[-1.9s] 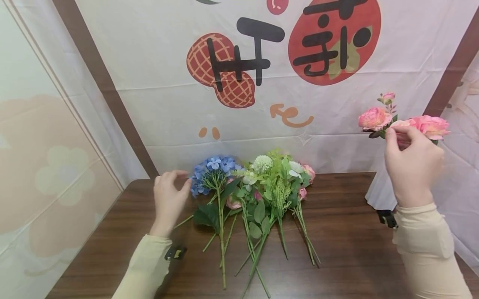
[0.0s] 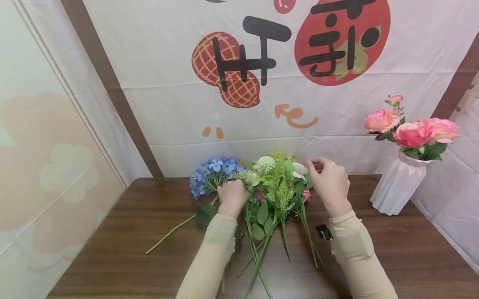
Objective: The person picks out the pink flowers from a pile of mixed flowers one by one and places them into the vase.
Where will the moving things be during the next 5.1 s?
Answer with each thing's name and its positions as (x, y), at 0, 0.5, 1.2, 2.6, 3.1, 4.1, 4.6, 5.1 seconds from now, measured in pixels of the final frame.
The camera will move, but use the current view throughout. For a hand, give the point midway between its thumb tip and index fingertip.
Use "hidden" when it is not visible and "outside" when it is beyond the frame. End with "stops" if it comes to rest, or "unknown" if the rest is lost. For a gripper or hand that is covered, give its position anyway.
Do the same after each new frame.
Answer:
light pink peony sprig with green bud: hidden hidden (242, 177) (246, 165) (238, 151) (221, 138) (223, 137) (232, 140)
left hand: (235, 193) (236, 196) (235, 195) (236, 176) (231, 164) (220, 151) (225, 150) (235, 154)
right hand: (297, 161) (296, 163) (294, 165) (293, 166) (293, 166) (276, 162) (260, 162) (252, 162)

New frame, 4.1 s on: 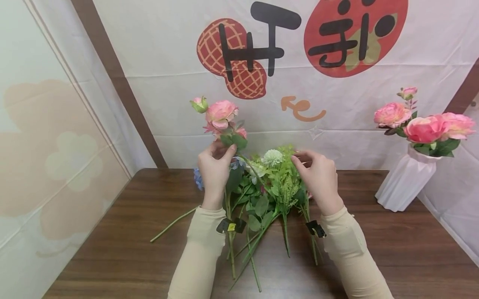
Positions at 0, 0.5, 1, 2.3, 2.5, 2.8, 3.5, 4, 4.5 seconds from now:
light pink peony sprig with green bud: (227, 130) (229, 130) (238, 133) (256, 137) (264, 132) (289, 119) (333, 102) (362, 93) (398, 81)
left hand: (225, 144) (230, 143) (241, 147) (255, 150) (254, 149) (239, 153) (214, 164) (196, 167) (185, 170)
right hand: (282, 156) (265, 156) (258, 156) (264, 157) (271, 153) (292, 144) (334, 129) (360, 121) (392, 112)

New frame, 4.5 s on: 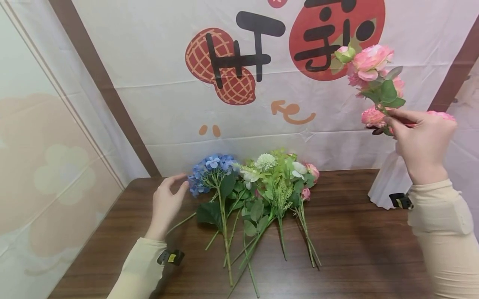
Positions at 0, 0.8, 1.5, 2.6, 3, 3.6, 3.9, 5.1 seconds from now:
light pink peony sprig with green bud: (379, 81) (395, 74) (404, 73) (396, 96) (390, 109) stops
left hand: (177, 178) (170, 179) (169, 179) (168, 180) (167, 180) (166, 181) (160, 183) (156, 185)
right hand: (377, 111) (383, 102) (390, 102) (389, 122) (387, 129) (391, 132) (385, 129) (390, 124)

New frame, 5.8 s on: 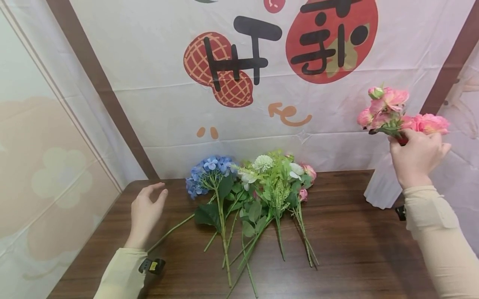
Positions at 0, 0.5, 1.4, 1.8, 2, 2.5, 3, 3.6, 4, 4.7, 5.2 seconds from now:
left hand: (155, 187) (154, 186) (153, 187) (158, 186) (165, 186) (192, 176) (218, 174) (245, 184) (245, 199) (243, 199) (247, 184)
right hand: (387, 131) (386, 133) (388, 139) (388, 139) (393, 137) (380, 133) (333, 144) (302, 151) (298, 154) (300, 154) (293, 158)

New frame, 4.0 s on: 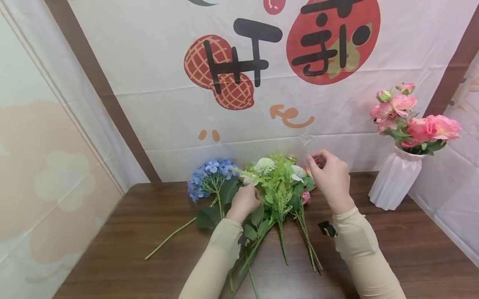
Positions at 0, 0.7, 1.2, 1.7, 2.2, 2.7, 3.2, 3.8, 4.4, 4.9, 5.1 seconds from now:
magenta rose: hidden hidden (255, 175) (250, 162) (238, 150) (234, 145) (252, 148) (251, 151) (255, 154) (275, 150) (280, 145)
left hand: (247, 202) (245, 202) (249, 187) (240, 174) (232, 162) (231, 155) (247, 161) (249, 163) (252, 163) (215, 161) (204, 163)
right hand: (299, 157) (302, 157) (295, 160) (280, 168) (277, 169) (273, 162) (256, 174) (258, 172) (264, 169) (286, 160) (292, 154)

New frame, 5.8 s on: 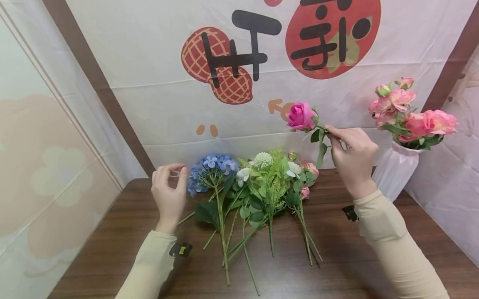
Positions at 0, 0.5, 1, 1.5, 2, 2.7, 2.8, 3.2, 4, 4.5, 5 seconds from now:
magenta rose: (306, 120) (323, 112) (328, 108) (317, 112) (320, 110) (317, 113) (321, 111) (339, 102) (380, 90) (397, 97) (394, 105)
left hand: (174, 166) (151, 180) (132, 183) stops
right hand: (319, 128) (340, 117) (348, 112) (342, 112) (345, 112) (344, 119) (348, 118) (362, 115) (386, 113) (394, 121) (394, 125)

